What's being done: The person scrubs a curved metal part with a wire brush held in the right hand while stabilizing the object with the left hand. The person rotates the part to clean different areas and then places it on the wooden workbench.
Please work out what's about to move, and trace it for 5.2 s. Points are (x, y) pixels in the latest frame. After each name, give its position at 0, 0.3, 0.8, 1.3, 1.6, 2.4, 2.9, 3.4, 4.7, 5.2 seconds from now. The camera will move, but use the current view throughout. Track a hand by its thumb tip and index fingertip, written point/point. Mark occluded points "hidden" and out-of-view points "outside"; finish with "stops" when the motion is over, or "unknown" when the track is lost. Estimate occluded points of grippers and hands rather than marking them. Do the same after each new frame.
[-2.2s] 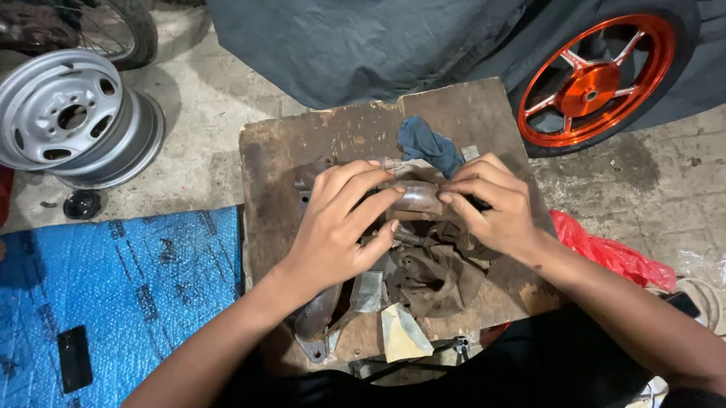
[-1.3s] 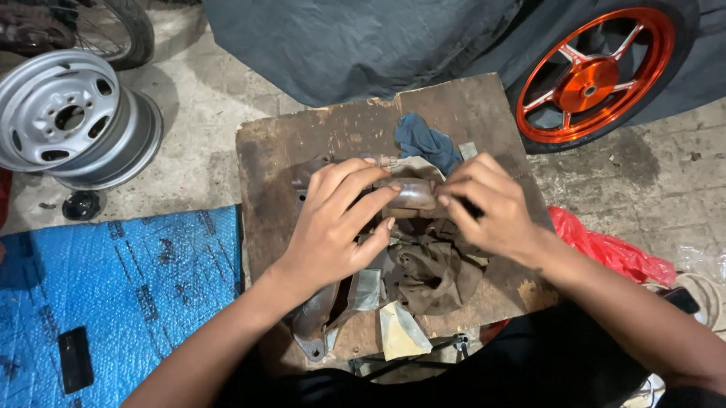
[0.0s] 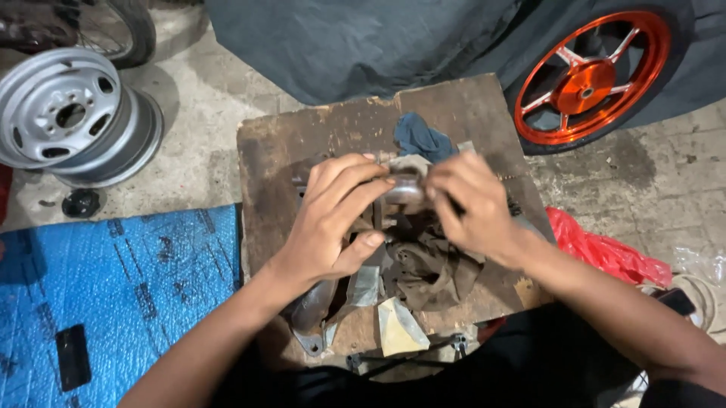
left hand: (379, 239)/(393, 185) (385, 237)/(396, 185) (390, 236)/(397, 186) (392, 213)/(397, 189) stops
right hand: (431, 186)/(427, 194) (432, 197)/(429, 201) (439, 178)/(435, 181) (438, 183)/(435, 191) (435, 186)/(430, 192) (435, 176)/(432, 182) (416, 193)/(417, 201) (405, 183)/(399, 191) (435, 176)/(426, 184) (445, 185)/(438, 189)

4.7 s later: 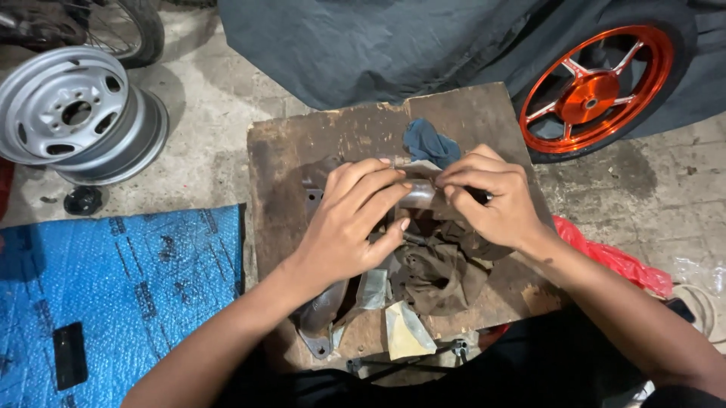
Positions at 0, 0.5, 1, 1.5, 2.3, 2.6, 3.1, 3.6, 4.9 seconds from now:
right hand: (447, 181)/(438, 189) (456, 190)/(448, 194) (453, 190)/(446, 192) (445, 184)/(434, 189) (449, 179)/(441, 185) (443, 186)/(435, 194) (440, 193)/(435, 197) (446, 192)/(439, 194) (432, 191)/(427, 192)

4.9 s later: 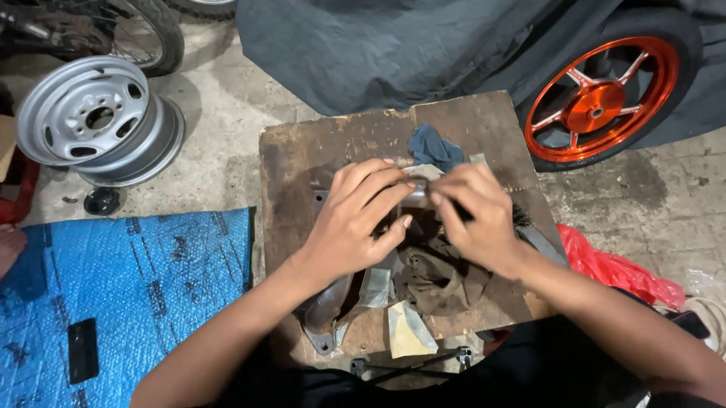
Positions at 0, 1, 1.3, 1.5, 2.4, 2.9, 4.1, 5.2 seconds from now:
small piece of sandpaper: (425, 186) hidden hidden hidden (439, 182) (447, 184) (451, 184) (444, 203)
right hand: (434, 190)/(430, 192) (426, 180)/(414, 183) (427, 186)/(418, 186) (431, 182)/(424, 182) (454, 184)/(438, 184) (457, 190)/(444, 183) (463, 183)/(447, 182) (449, 208)/(449, 204)

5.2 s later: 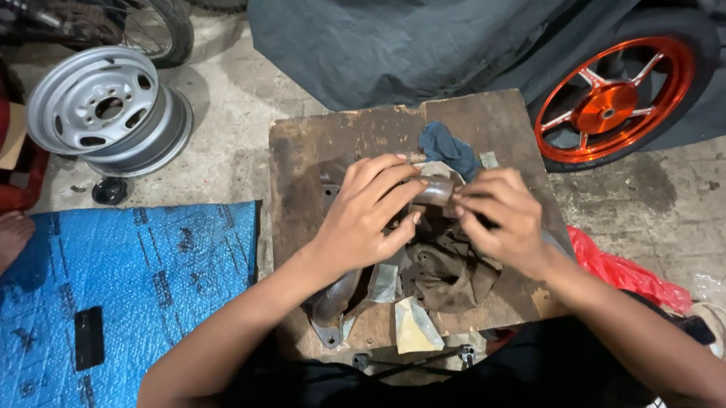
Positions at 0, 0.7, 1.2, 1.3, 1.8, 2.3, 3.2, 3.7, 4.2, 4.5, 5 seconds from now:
right hand: (459, 206)/(458, 202) (462, 191)/(455, 188) (453, 188)/(444, 175) (444, 200)/(443, 177) (431, 211)/(437, 173) (429, 207)/(434, 177) (439, 199)/(437, 183) (452, 200)/(456, 197) (443, 206)/(444, 173) (449, 206)/(449, 163) (451, 205)/(460, 153)

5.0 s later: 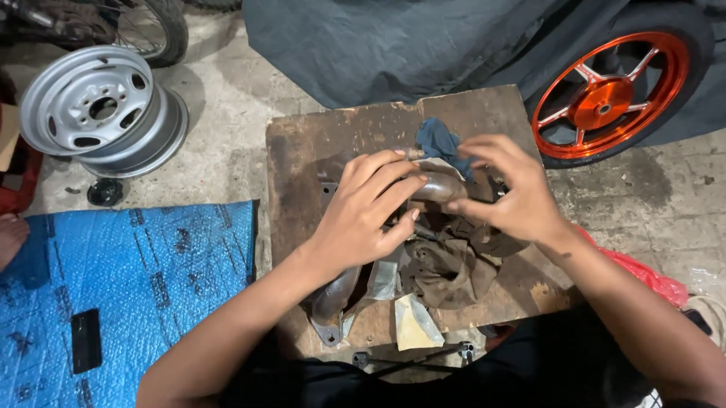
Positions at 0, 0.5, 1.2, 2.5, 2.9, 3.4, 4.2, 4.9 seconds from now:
right hand: (449, 200)/(458, 148) (449, 208)/(448, 161) (450, 205)/(445, 166) (455, 202)/(446, 164) (453, 204)/(445, 164) (455, 197)/(447, 163) (451, 206)/(446, 164) (453, 203)/(444, 168)

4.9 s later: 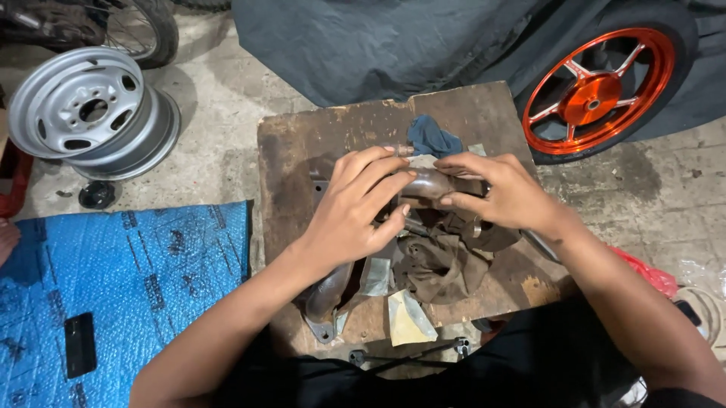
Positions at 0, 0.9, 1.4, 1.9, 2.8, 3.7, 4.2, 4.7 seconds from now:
right hand: (444, 197)/(435, 163) (448, 197)/(438, 168) (441, 200)/(436, 173) (437, 198)/(432, 169) (441, 202)/(437, 175) (448, 187)/(455, 189) (448, 186)/(458, 187) (451, 184)/(460, 185)

